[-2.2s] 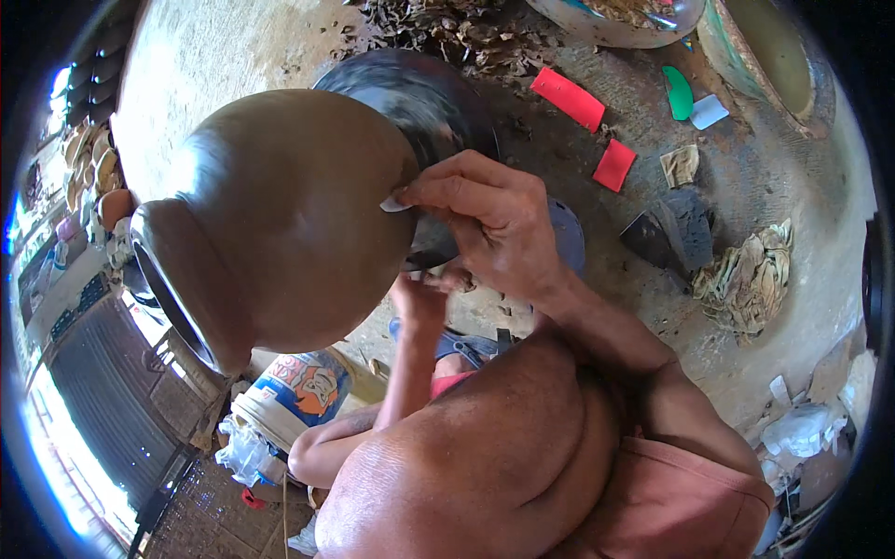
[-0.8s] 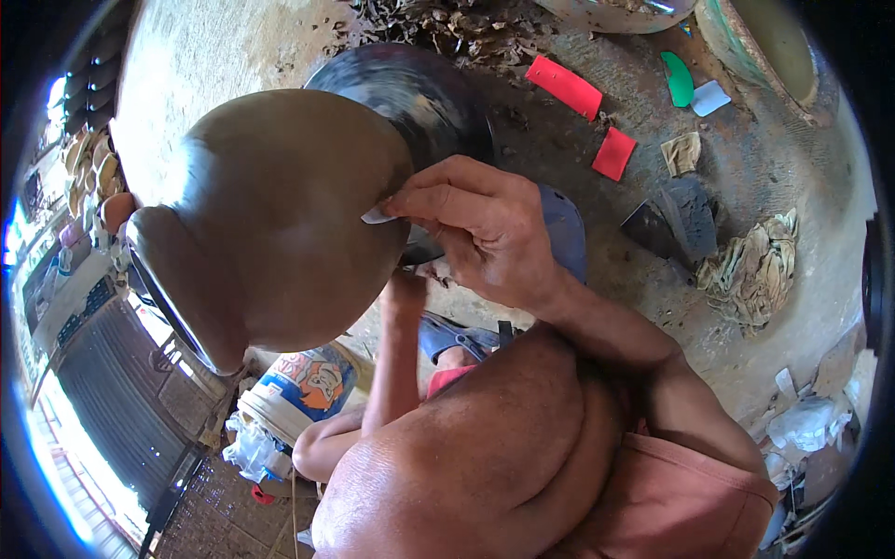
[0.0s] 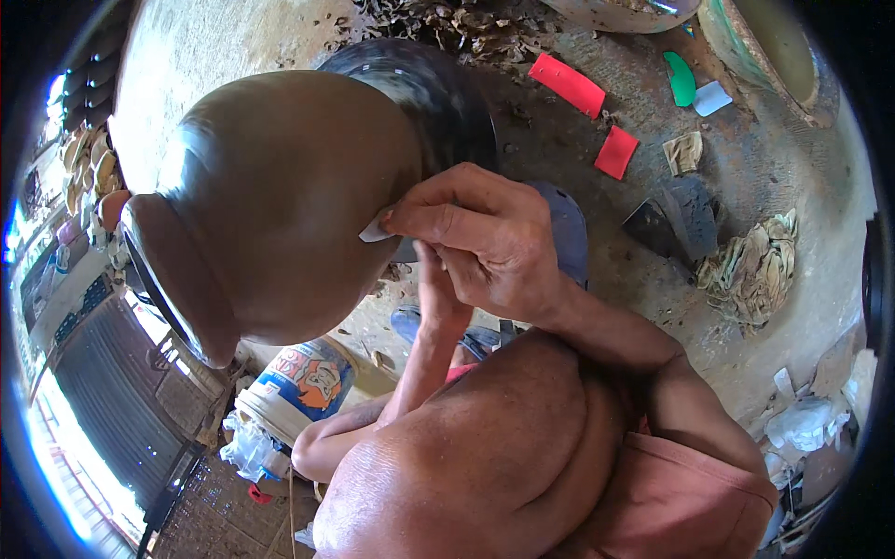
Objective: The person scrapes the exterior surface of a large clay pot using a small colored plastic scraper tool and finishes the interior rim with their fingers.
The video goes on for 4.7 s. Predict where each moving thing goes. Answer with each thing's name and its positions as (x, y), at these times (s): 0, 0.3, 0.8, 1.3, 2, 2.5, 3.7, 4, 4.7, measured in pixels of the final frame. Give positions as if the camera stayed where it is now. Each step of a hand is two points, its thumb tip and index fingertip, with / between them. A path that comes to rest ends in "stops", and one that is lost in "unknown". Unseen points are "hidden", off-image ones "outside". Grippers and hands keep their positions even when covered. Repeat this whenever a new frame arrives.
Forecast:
large brown clay pot: (280, 211) (269, 218) (268, 219) (275, 222) (264, 218) (268, 225) (255, 234) (268, 223) (259, 220)
black pottery wheel: (418, 134) (411, 138) (402, 148) (404, 138) (405, 137) (408, 136) (397, 142) (410, 137) (402, 142)
small whitish plastic scraper: (375, 231) (367, 249) (376, 113) (393, 161) (385, 185) (402, 189) (393, 196) (414, 187) (401, 184)
left hand: (409, 242)/(431, 226) (356, 228)/(372, 212) (342, 229)/(358, 215) (409, 247)/(437, 238) (376, 240)/(392, 223) (379, 241)/(396, 222) (375, 241)/(377, 224) (398, 246)/(422, 237) (362, 234)/(377, 220)
right hand: (425, 241)/(392, 228) (418, 252)/(389, 245) (418, 126)/(397, 109) (434, 168)/(408, 154) (436, 192)/(402, 179) (447, 198)/(415, 183) (442, 200)/(411, 188) (458, 194)/(428, 181) (442, 196)/(414, 179)

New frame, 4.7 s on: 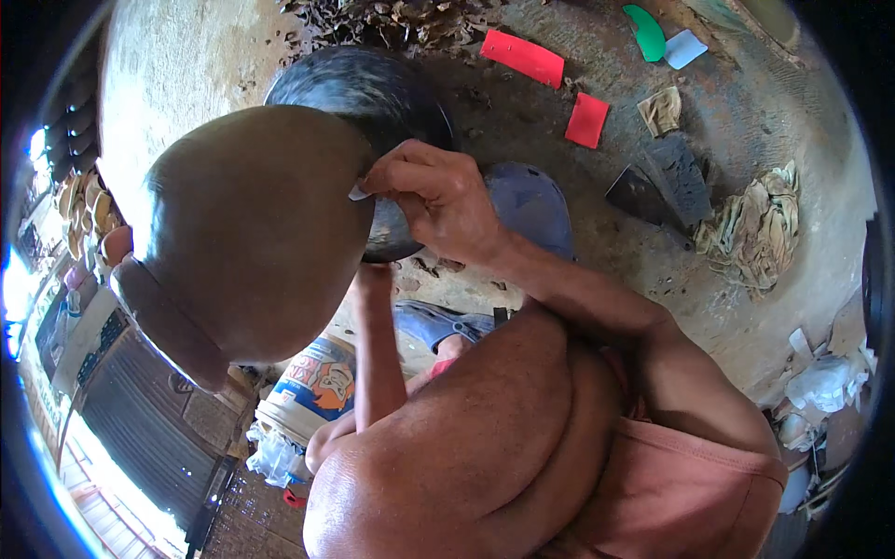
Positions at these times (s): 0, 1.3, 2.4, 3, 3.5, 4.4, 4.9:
small whitish plastic scraper: (359, 191) (366, 192) (373, 191) (351, 116) (362, 141) (369, 152) (375, 156)
left hand: (347, 237)/(362, 220) (343, 236)/(366, 217) (322, 235)/(342, 219) (309, 234)/(329, 218) (383, 249)/(417, 228) (382, 245)/(414, 230) (383, 244)/(410, 229)
right hand: (404, 195)/(370, 185) (413, 194)/(379, 188) (420, 195)/(386, 188) (369, 104)/(351, 97) (386, 138)/(374, 131) (403, 167)/(383, 147) (401, 168)/(382, 150)

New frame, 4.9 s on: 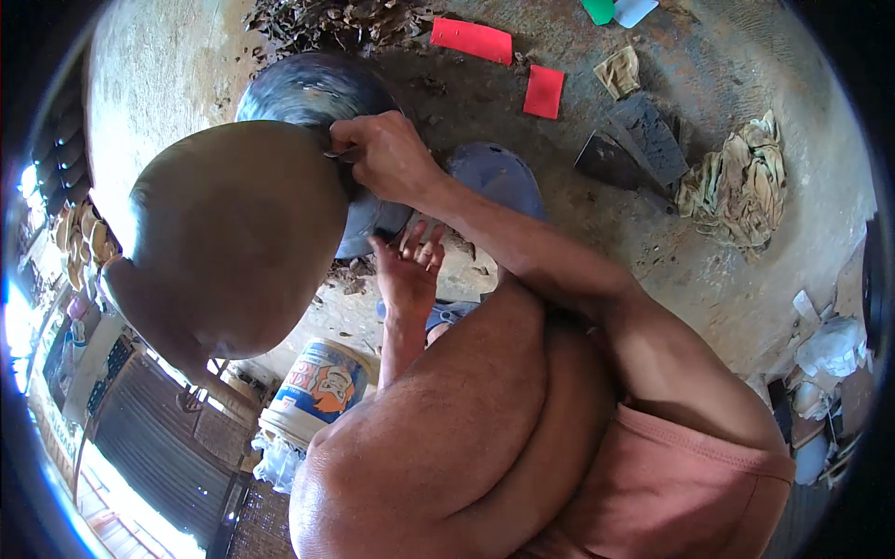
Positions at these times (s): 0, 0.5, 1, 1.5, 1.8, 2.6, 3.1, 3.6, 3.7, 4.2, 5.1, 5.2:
small whitish plastic scraper: (336, 154) (330, 161) (317, 119) (325, 138) (337, 224) (318, 171) (270, 195) (296, 112) (285, 120) (334, 142) (315, 130) (294, 97)
left hand: (361, 241)/(388, 224) (321, 243)/(319, 230) (292, 231)/(303, 205) (318, 227)/(329, 208) (330, 239)/(343, 211) (340, 239)/(356, 215) (342, 239)/(359, 216) (343, 240)/(359, 215) (353, 236)/(370, 210) (361, 222)/(387, 196) (329, 236)/(345, 213) (331, 236)/(348, 212)
right hand: (362, 162)/(342, 147) (365, 172)/(344, 153) (338, 106)/(319, 103) (355, 142)/(334, 134) (368, 214)/(343, 217) (348, 171)/(328, 165) (317, 178)/(283, 180) (297, 91)/(282, 85) (304, 112)/(292, 106) (357, 146)/(338, 145) (334, 125)/(316, 122) (316, 91)/(299, 86)

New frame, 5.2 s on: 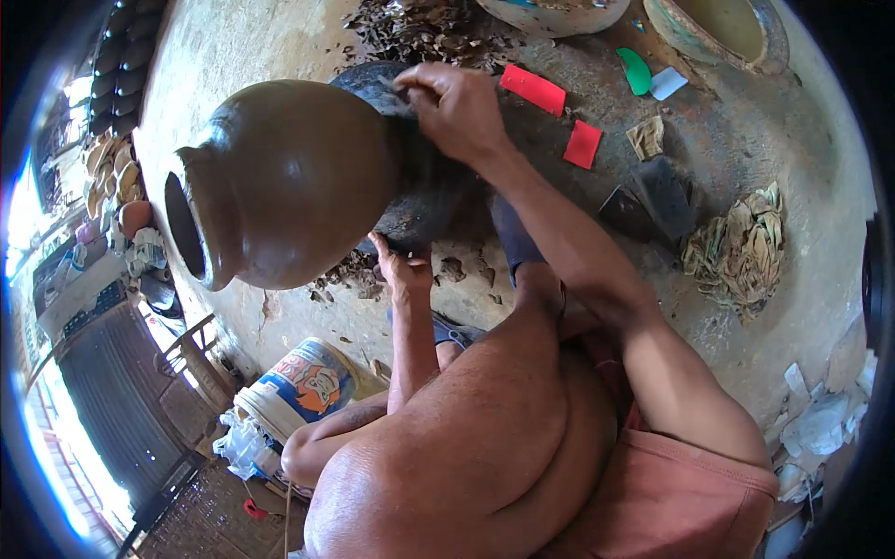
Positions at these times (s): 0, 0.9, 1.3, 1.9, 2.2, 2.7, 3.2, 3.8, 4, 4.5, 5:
black pottery wheel: (406, 159) (401, 182) stops
small whitish plastic scraper: (396, 88) (495, 68) (680, 114) hidden hidden hidden (686, 129) stops
green plastic scraper: (635, 71) (635, 71) (635, 71) (635, 71) (624, 70) (633, 76) outside outside outside outside (85, 211)
left hand: (368, 233)/(387, 218) (418, 220)/(443, 209) (361, 249)/(382, 239) (296, 324)/(305, 307) (266, 419)/(254, 398) (272, 401)/(273, 386) (418, 316)/(427, 314) (446, 277)/(455, 278) (453, 268)/(462, 270) (438, 315)/(448, 315) (341, 231)/(349, 221)
right hand: (412, 90)/(401, 82) (510, 60)/(509, 58) (692, 112)/(690, 106) (653, 76)/(650, 49) (641, 79)/(630, 52) (647, 75)/(634, 61) outside outside outside outside (117, 68)/(103, 104)

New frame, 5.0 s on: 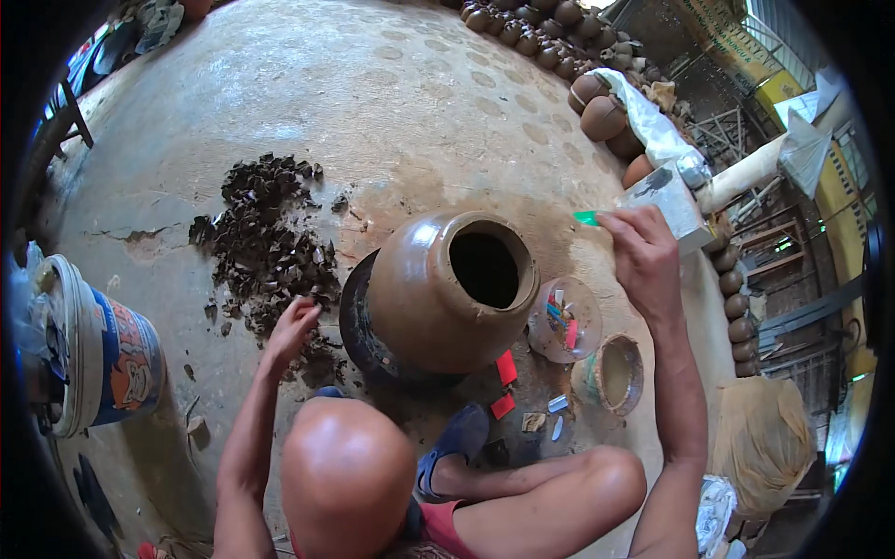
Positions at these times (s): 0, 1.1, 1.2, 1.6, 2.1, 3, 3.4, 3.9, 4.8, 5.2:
green plastic scraper: (587, 218) hidden hidden hidden hidden hidden hidden hidden (508, 305) (490, 286)
left hand: (318, 310)/(318, 307) (341, 280)/(352, 294) (351, 312)/(352, 324) (344, 287)/(345, 300) (347, 319)/(342, 335) (351, 318)/(348, 327) (356, 320)/(351, 328) (376, 351)/(373, 362) (380, 358)/(378, 374) (376, 353)/(371, 363)
right hand: (616, 241)/(604, 222) (523, 268)/(530, 265) (524, 269)/(531, 267) (507, 269)/(518, 267) (497, 259)/(506, 257) (499, 272)/(503, 270) (504, 284)/(505, 279) (513, 287)/(513, 281) (517, 287)/(511, 282) (508, 283)/(502, 279)

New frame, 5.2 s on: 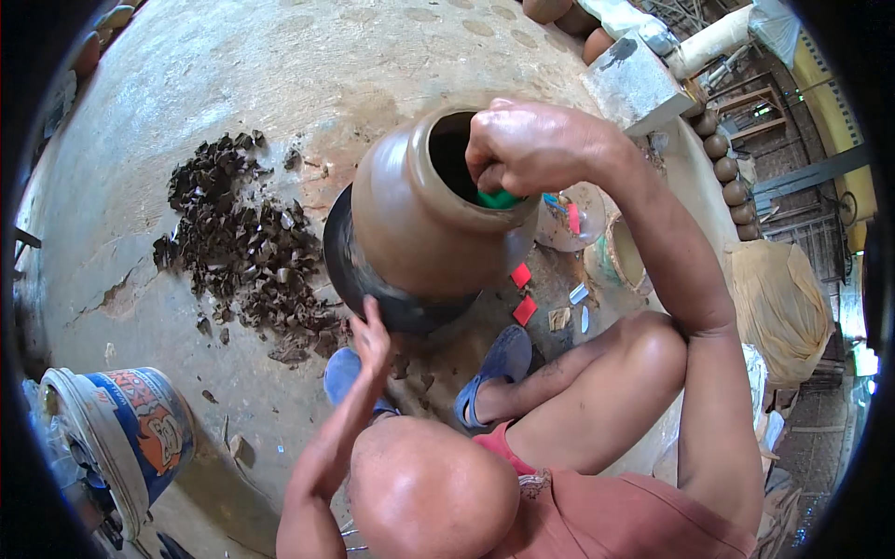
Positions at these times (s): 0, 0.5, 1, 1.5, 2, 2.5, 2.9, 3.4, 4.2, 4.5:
large brown clay pot: (443, 205) (454, 217) (456, 215) (454, 221) (436, 209) (458, 227) (452, 215) (449, 218) (452, 221) (446, 217)
black pottery wheel: (380, 282) (393, 292) (398, 295) (404, 303) (387, 298) (402, 305) (396, 293) (393, 296) (396, 298) (388, 295)
green plastic scraper: (498, 198) (515, 215) (510, 211) (514, 220) (487, 207) (522, 226) (511, 211) (513, 218) (514, 220) (505, 214)
left hand: (394, 300)/(392, 311) (406, 311)/(415, 330) (385, 292)/(397, 310) (349, 267)/(364, 277) (347, 284)/(357, 297) (389, 306)/(398, 318) (383, 298)/(395, 319) (408, 315)/(411, 328) (398, 307)/(404, 323) (401, 315)/(415, 335)
right hand: (518, 190)/(509, 187) (521, 197)/(517, 195) (510, 197)/(504, 193) (504, 200)/(496, 195) (477, 194)/(481, 188) (487, 196)/(488, 190) (487, 198)/(493, 189) (499, 203)/(499, 197) (496, 202)/(488, 197) (489, 198)/(486, 191)

